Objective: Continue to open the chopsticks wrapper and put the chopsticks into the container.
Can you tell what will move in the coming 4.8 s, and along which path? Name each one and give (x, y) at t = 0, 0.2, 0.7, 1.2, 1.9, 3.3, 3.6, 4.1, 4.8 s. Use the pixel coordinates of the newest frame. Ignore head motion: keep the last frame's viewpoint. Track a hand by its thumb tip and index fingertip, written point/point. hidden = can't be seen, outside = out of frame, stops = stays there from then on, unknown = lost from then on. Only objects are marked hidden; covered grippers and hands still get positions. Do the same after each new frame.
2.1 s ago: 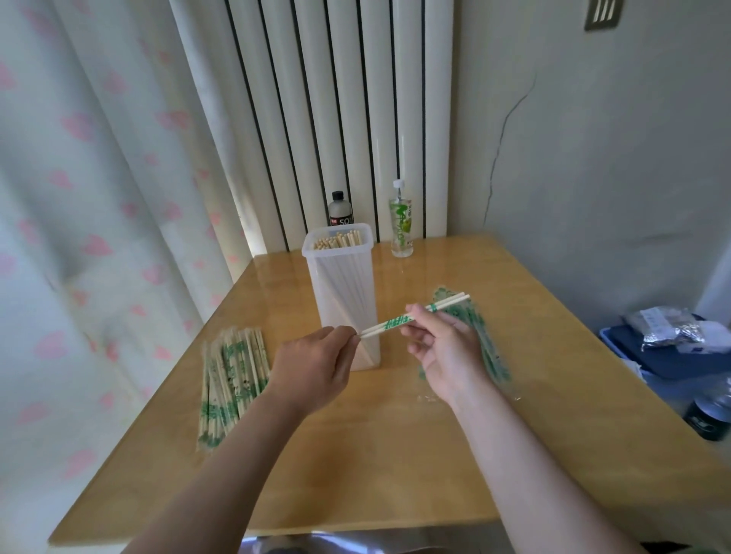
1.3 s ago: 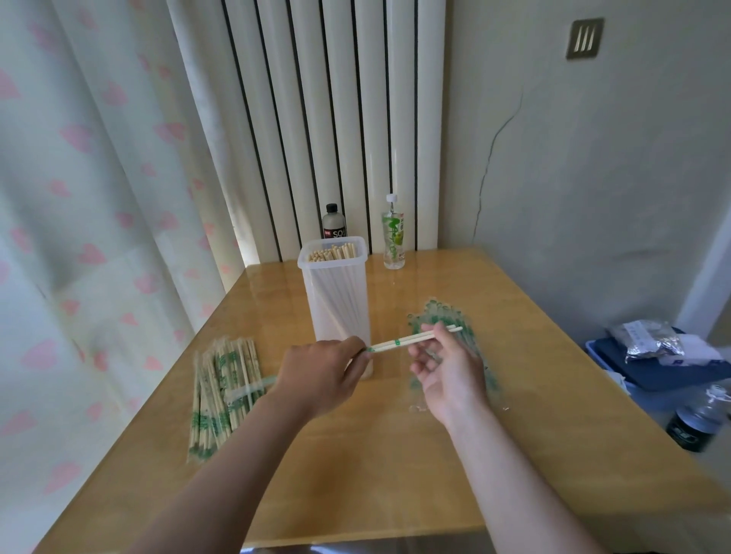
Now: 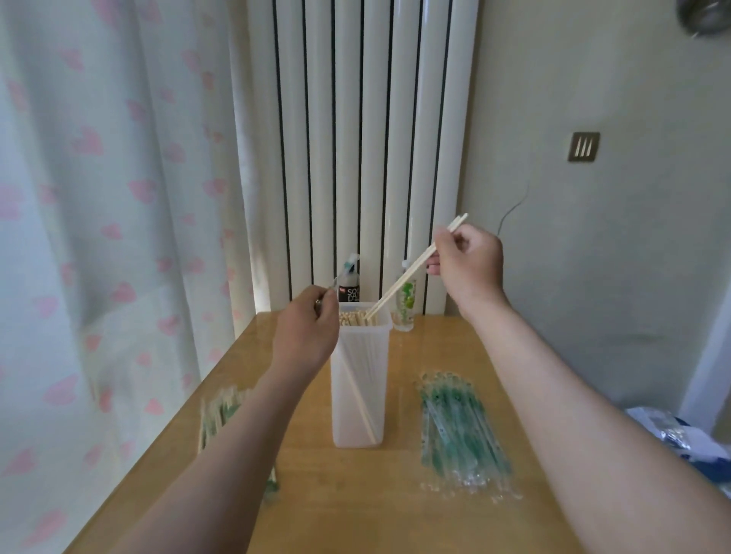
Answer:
pair of wooden chopsticks: (416, 266) (385, 311) hidden hidden hidden hidden hidden hidden hidden
clear wrapper with green print: (330, 288) (320, 304) (361, 333) (440, 395) (430, 424) hidden hidden hidden hidden
pair of wooden chopsticks: hidden hidden hidden hidden hidden hidden (258, 440) (267, 441) (268, 415)
clear wrapper with green print: hidden hidden hidden hidden hidden hidden (258, 440) (267, 441) (268, 415)
left hand: (328, 288)/(336, 307) (321, 301)/(330, 320) (363, 332)/(376, 344) (443, 375)/(443, 373) (448, 386)/(440, 389) (227, 463)/(224, 456) (233, 471)/(231, 467) (232, 470)/(232, 462) (247, 433)/(257, 441)
right hand: (443, 230)/(437, 250) (385, 275)/(399, 296) (415, 297)/(398, 302) (515, 426)/(503, 426) (514, 435)/(503, 434) (281, 456)/(283, 470) (249, 472)/(276, 486) (283, 468)/(286, 471) (301, 480)/(282, 466)

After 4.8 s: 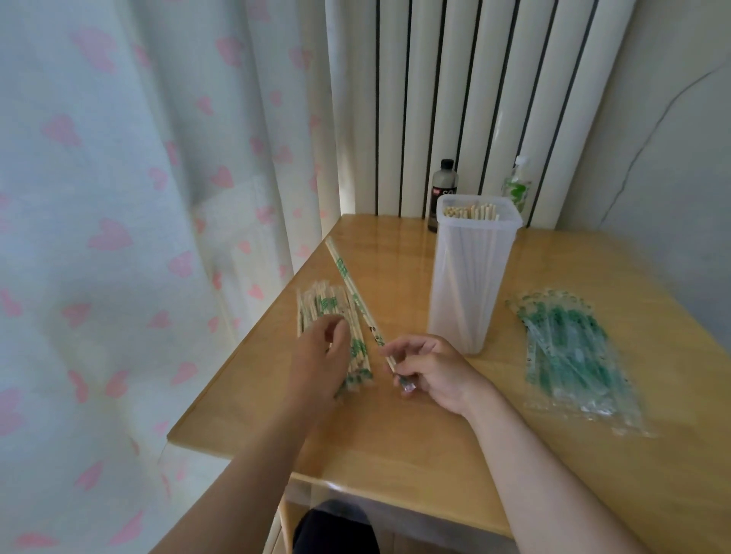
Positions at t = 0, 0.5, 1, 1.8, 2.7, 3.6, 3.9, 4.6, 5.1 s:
pair of wooden chopsticks: (363, 310) (377, 317) (355, 296) (357, 287) (409, 319) (502, 313) (552, 302) (520, 187) hidden
clear wrapper with green print: (363, 310) (377, 317) (356, 296) (358, 288) (367, 294) (403, 297) (395, 241) (430, 205) (443, 227)
left hand: (345, 323)/(354, 332) (392, 318)/(398, 325) (371, 296)/(377, 297) (379, 298)/(378, 293) (358, 278)/(362, 280) (400, 289)/(402, 289) (394, 228)/(404, 229) (436, 201)/(447, 209) (450, 217)/(461, 228)
right hand: (396, 375)/(380, 358) (397, 378)/(415, 359) (391, 347)/(387, 352) (410, 344)/(405, 345) (471, 356)/(463, 351) (551, 310)/(542, 313) (602, 299)/(594, 307) (533, 147)/(543, 169) (531, 185)/(520, 202)

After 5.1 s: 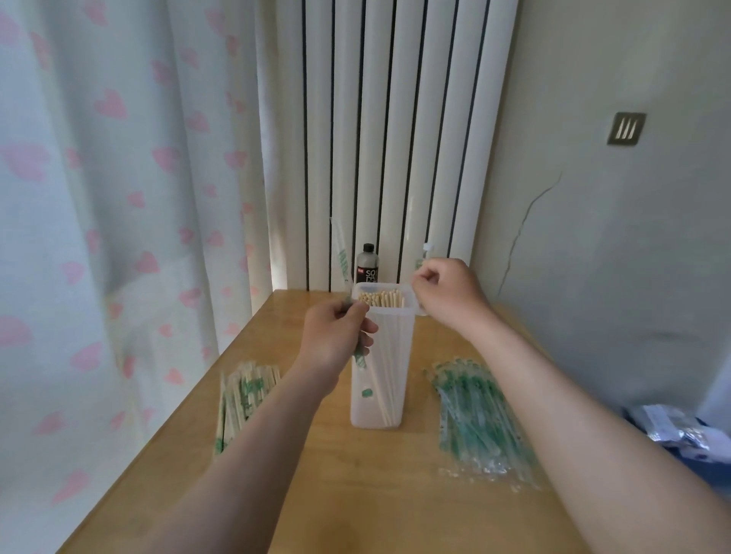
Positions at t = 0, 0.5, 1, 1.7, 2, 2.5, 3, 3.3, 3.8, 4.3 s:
clear wrapper with green print: (353, 314) (459, 303) (470, 395) (458, 416) (453, 421) hidden hidden hidden hidden hidden
left hand: (360, 305)/(369, 314) (467, 309)/(475, 321) (466, 355)/(481, 368) (487, 382)/(473, 378) (484, 376)/(475, 374) (429, 390)/(430, 398) (267, 437)/(263, 430) (249, 447)/(251, 436) stops
right hand: (420, 279)/(414, 291) (462, 364)/(471, 375) (537, 397)/(520, 379) (532, 418)/(525, 412) (533, 418)/(525, 412) (472, 395)/(467, 407) (317, 432)/(308, 442) (283, 443)/(294, 449) (282, 444)/(293, 450) (304, 450)/(291, 435)

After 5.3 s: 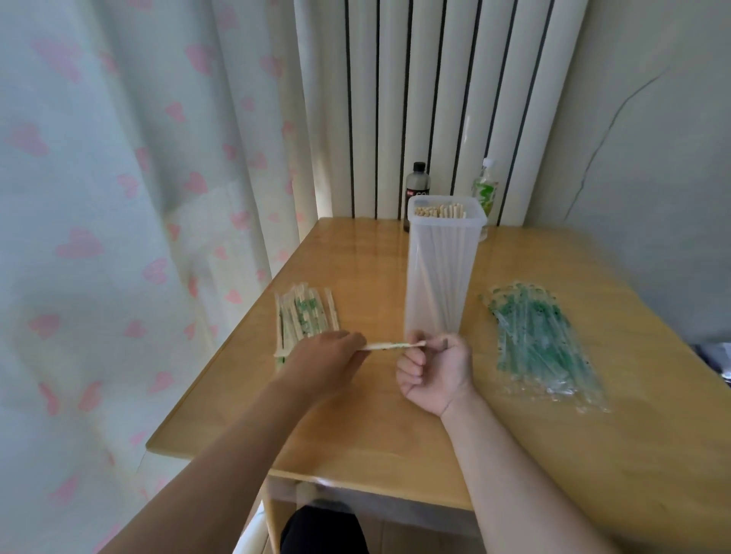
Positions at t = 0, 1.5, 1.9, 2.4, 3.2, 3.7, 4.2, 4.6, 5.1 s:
pair of wooden chopsticks: (365, 347) (411, 334) (420, 332) (420, 336) (490, 310) (545, 259) (510, 162) (454, 241) hidden
clear wrapper with green print: (365, 347) (404, 335) (404, 334) (399, 339) (393, 319) (385, 245) (383, 229) (375, 241) (388, 251)
left hand: (365, 348)/(356, 351) (358, 334)/(331, 356) (361, 335)/(348, 357) (412, 338)/(409, 326) (416, 314)/(401, 321) (395, 236)/(400, 268) (382, 221)/(401, 235) (371, 238)/(385, 255) (383, 248)/(395, 265)
right hand: (422, 348)/(407, 343) (428, 327)/(423, 325) (422, 331)/(421, 330) (425, 332)/(422, 331) (534, 303)/(533, 310) (606, 240)/(604, 244) (557, 120)/(549, 133) (459, 196)/(461, 197) (479, 197)/(452, 204)

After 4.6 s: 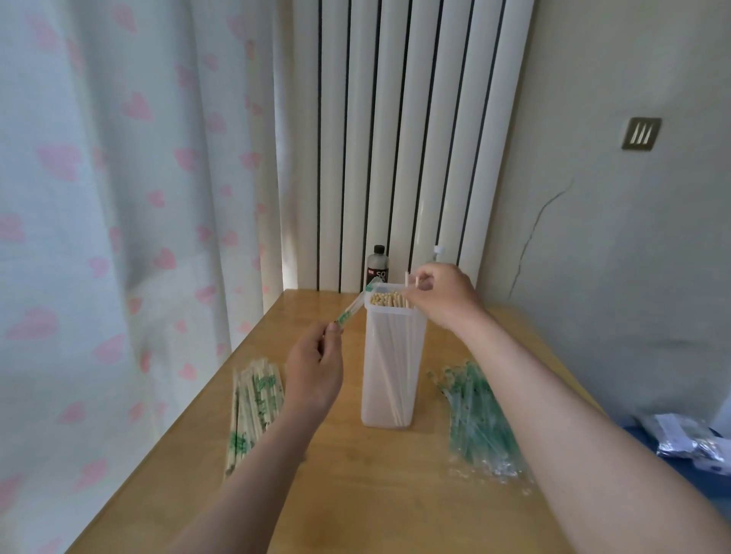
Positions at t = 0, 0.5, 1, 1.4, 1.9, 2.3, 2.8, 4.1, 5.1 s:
clear wrapper with green print: (335, 324) (346, 334) (439, 374) (472, 379) (470, 415) hidden hidden hidden hidden
left hand: (331, 323)/(343, 338) (342, 332)/(352, 347) (439, 370)/(442, 395) (468, 380)/(470, 387) (483, 390)/(478, 395) (486, 382)/(483, 394) (464, 389)/(467, 398) (272, 443)/(274, 438) (270, 447)/(271, 437)
right hand: (408, 288)/(410, 288) (425, 290)/(403, 294) (526, 331)/(506, 332) (552, 429)/(543, 428) (548, 426)/(542, 422) (549, 426)/(542, 422) (507, 395)/(495, 405) (299, 443)/(300, 443) (296, 449)/(310, 448)

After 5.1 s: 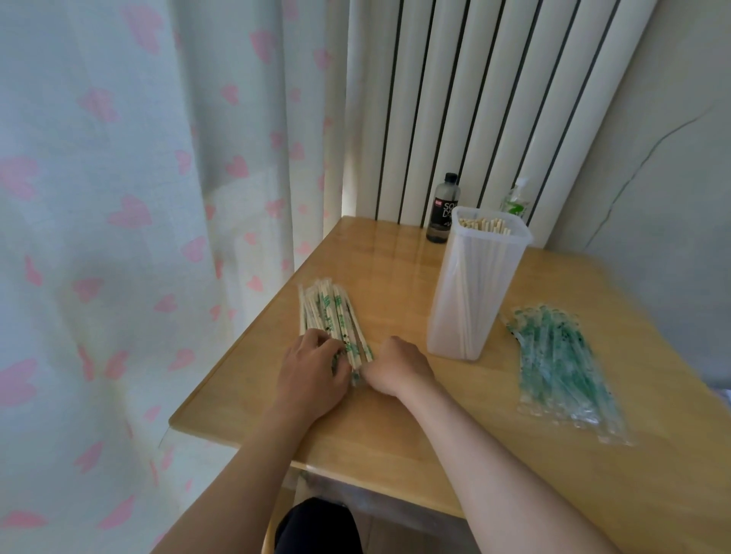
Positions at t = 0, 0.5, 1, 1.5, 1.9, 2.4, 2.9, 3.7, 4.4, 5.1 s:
pair of wooden chopsticks: (359, 331) (361, 334) (371, 322) (434, 337) (444, 340) (489, 331) (496, 339) (589, 350) (633, 260) hidden
clear wrapper with green print: (359, 331) (361, 334) (371, 322) (434, 337) (442, 341) (460, 333) (451, 341) (430, 329) (471, 256) (443, 229)
left hand: (339, 360)/(339, 352) (340, 358)/(341, 351) (346, 351)/(344, 346) (424, 340)/(406, 343) (443, 338)/(423, 341) (449, 334)/(428, 337) (450, 346)/(427, 345) (476, 319)/(441, 336) (506, 247)/(477, 272) (455, 222)/(448, 250)
right hand: (365, 366)/(377, 366) (364, 363)/(377, 370) (405, 364)/(400, 365) (484, 322)/(479, 325) (479, 320)/(453, 329) (506, 315)/(482, 324) (501, 325)/(481, 334) (648, 346)/(620, 351) (694, 238)/(658, 253) (537, 217)/(522, 228)

